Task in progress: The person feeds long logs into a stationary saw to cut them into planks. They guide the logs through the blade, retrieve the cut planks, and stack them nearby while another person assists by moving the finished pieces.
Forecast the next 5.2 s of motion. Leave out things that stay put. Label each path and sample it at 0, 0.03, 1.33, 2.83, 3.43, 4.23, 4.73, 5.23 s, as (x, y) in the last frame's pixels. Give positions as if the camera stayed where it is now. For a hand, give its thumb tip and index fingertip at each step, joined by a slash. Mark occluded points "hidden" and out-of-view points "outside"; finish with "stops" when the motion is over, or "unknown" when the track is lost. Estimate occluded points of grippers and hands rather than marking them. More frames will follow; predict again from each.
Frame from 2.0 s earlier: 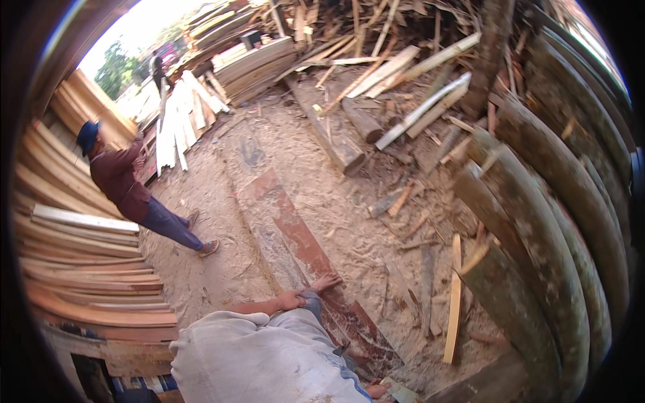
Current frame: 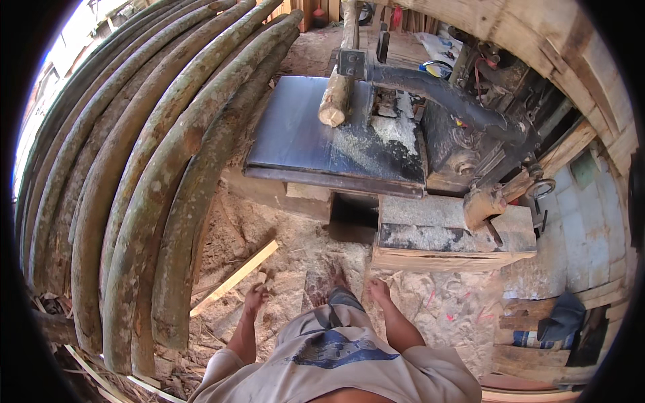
long mottled bark log: (340, 81) (340, 81) (340, 81) (309, 248) (289, 339) outside outside outside
long bark-edged wood slab: hidden hidden hidden (330, 258) (308, 374) outside outside hidden
left hand: (263, 286)/(262, 284) (264, 281)/(263, 278) (300, 177)/(296, 173) (277, 340)/(276, 304) (266, 398)/(263, 362) outside outside outside
right hand: (368, 285)/(366, 282) (368, 282)/(367, 279) (356, 234)/(357, 238) (313, 349)/(322, 329) outside/(310, 389) outside outside outside

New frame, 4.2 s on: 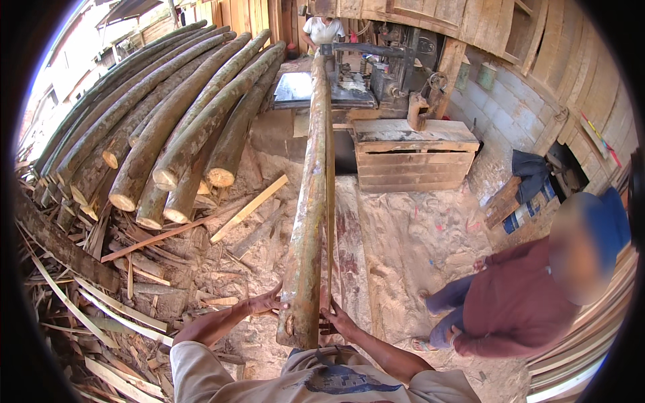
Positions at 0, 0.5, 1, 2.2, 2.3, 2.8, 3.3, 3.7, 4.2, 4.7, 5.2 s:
long mottled bark log: (313, 176) (312, 218) (314, 263) (307, 360) (310, 361) (319, 304) (313, 214) (298, 165) (298, 189) stops
long bark-edged wood slab: (330, 186) (336, 283) (344, 396) hidden hidden hidden hidden hidden hidden hidden hidden
short pale wood offcut: hidden hidden hidden hidden hidden (333, 106) (333, 106) (333, 106) (333, 99) (328, 148) (341, 281)
left hand: (289, 307)/(282, 281) (289, 377)/(281, 343) outside outside outside outside (299, 381)/(287, 359) (243, 309)/(238, 308) (300, 283)/(298, 288) (349, 285)/(347, 296) (360, 354)/(361, 360)
right hand: (324, 308)/(328, 298) (322, 380)/(323, 365) outside unknown

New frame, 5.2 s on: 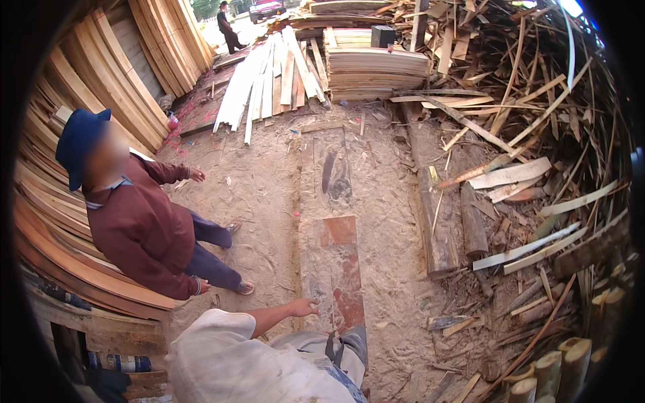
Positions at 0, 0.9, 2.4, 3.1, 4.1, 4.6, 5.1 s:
short pale wood offcut: outside (316, 107) hidden hidden hidden hidden hidden
left hand: (320, 314)/(318, 304) (313, 126)/(326, 132) (379, 313)/(383, 310) outside outside outside unknown
right hand: (399, 375)/(396, 376) (354, 190)/(361, 202) (325, 386)/(327, 387) outside unknown

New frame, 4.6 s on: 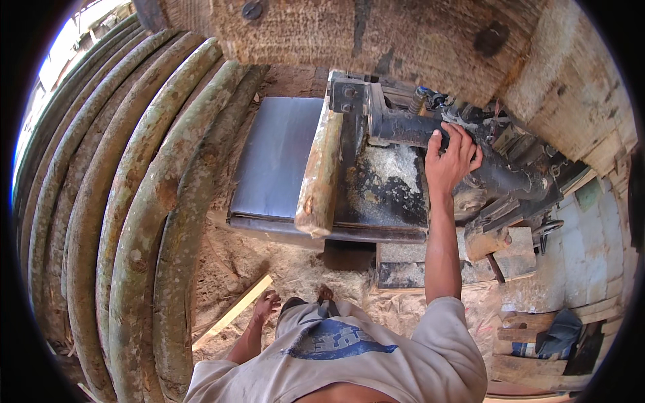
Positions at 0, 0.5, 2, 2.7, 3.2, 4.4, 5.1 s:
long mottled bark log: (324, 151) (324, 151) (316, 278) (303, 382) outside outside hidden
left hand: (276, 294)/(274, 291) (283, 231)/(281, 222) (285, 373)/(280, 342) outside/(273, 397) outside outside unknown
right hand: (438, 133)/(446, 126) (439, 136)/(447, 130) (314, 379)/(323, 354) outside outside outside unknown

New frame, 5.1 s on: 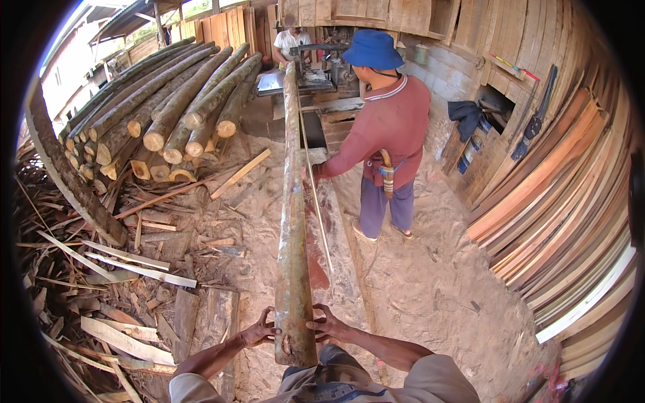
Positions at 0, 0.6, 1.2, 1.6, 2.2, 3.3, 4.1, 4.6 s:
long mottled bark log: (293, 191) (294, 288) (297, 363) (272, 232) (281, 122) (290, 49) stops
left hand: (279, 332)/(275, 311) (275, 399)/(267, 372) outside (291, 378)/(297, 372) (259, 213)/(273, 221) (280, 111)/(279, 120) (289, 137)/(287, 142) (276, 166)/(272, 174)
right hand: (308, 325)/(313, 309) (306, 401)/(311, 378) outside (312, 378)/(319, 360) (287, 205)/(294, 204) (308, 100)/(309, 98) (339, 120)/(345, 118) (323, 159)/(324, 162)

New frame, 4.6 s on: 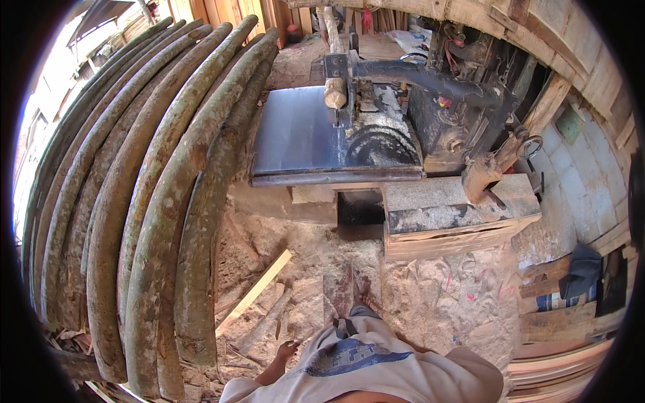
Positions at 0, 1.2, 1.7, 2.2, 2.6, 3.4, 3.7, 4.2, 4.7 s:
long mottled bark log: (335, 65) (335, 65) (343, 128) (346, 164) (349, 246) outside outside hidden hidden
left hand: (300, 339)/(295, 339) (306, 203)/(305, 201) (326, 176)/(322, 171) (335, 254)/(326, 237) (333, 312)/(325, 290) outside/(320, 389) outside outside outside
right hand: (378, 332)/(378, 331) (402, 65)/(402, 61) (399, 76)/(401, 64) (364, 247)/(370, 235) (356, 330)/(365, 307) outside outside outside outside

